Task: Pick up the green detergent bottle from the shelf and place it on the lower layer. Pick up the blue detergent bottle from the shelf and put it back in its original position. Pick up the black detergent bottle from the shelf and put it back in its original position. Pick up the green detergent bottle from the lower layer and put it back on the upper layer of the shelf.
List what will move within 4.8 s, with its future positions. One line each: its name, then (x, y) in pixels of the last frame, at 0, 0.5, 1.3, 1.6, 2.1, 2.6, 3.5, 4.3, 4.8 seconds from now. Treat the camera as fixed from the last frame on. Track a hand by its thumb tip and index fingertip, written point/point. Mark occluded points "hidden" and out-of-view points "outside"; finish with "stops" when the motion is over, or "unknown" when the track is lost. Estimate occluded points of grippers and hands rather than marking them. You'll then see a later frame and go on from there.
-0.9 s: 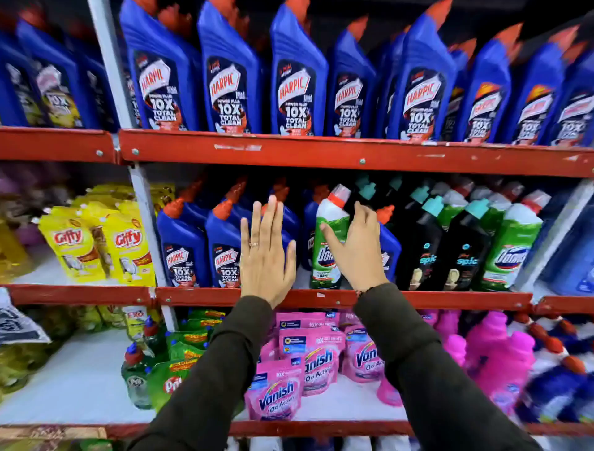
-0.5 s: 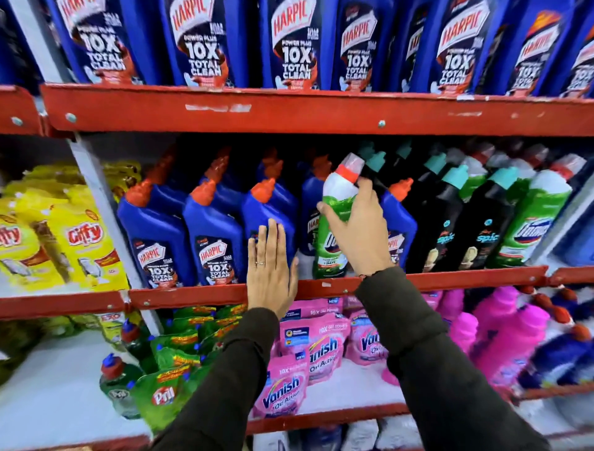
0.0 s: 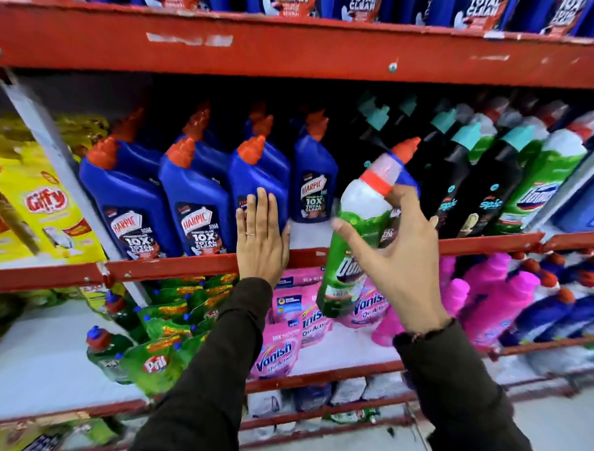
green Domex detergent bottle: (357, 237) (333, 328) stops
blue Harpic detergent bottle: (402, 184) (402, 184) (383, 191) (360, 193) (319, 196) (327, 199) stops
black Spic detergent bottle: (490, 187) (490, 187) (490, 187) (490, 187) (490, 187) (496, 180) (451, 178) (389, 190) (389, 190)
right hand: (337, 218)/(375, 195) (319, 329)/(342, 310) (367, 182)/(412, 163) (344, 178)/(374, 165) (299, 187)/(336, 163) (499, 148)/(541, 143) (466, 135)/(497, 127) (377, 184)/(422, 158) (316, 333)/(340, 313)

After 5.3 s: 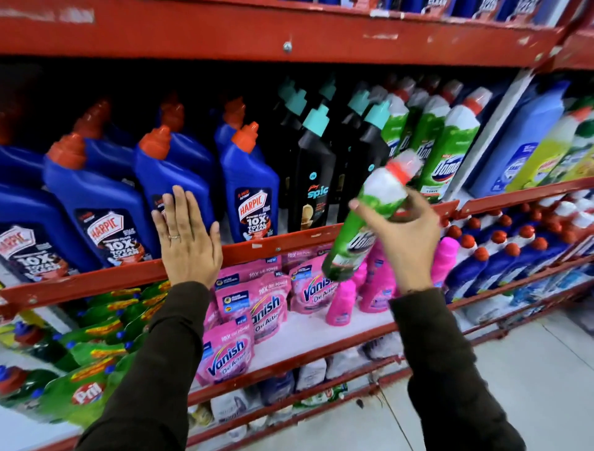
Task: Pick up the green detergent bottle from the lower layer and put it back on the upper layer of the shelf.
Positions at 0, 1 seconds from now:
green Domex detergent bottle: (368, 220) (408, 154)
right hand: (354, 202)/(383, 189) (399, 150)/(439, 122)

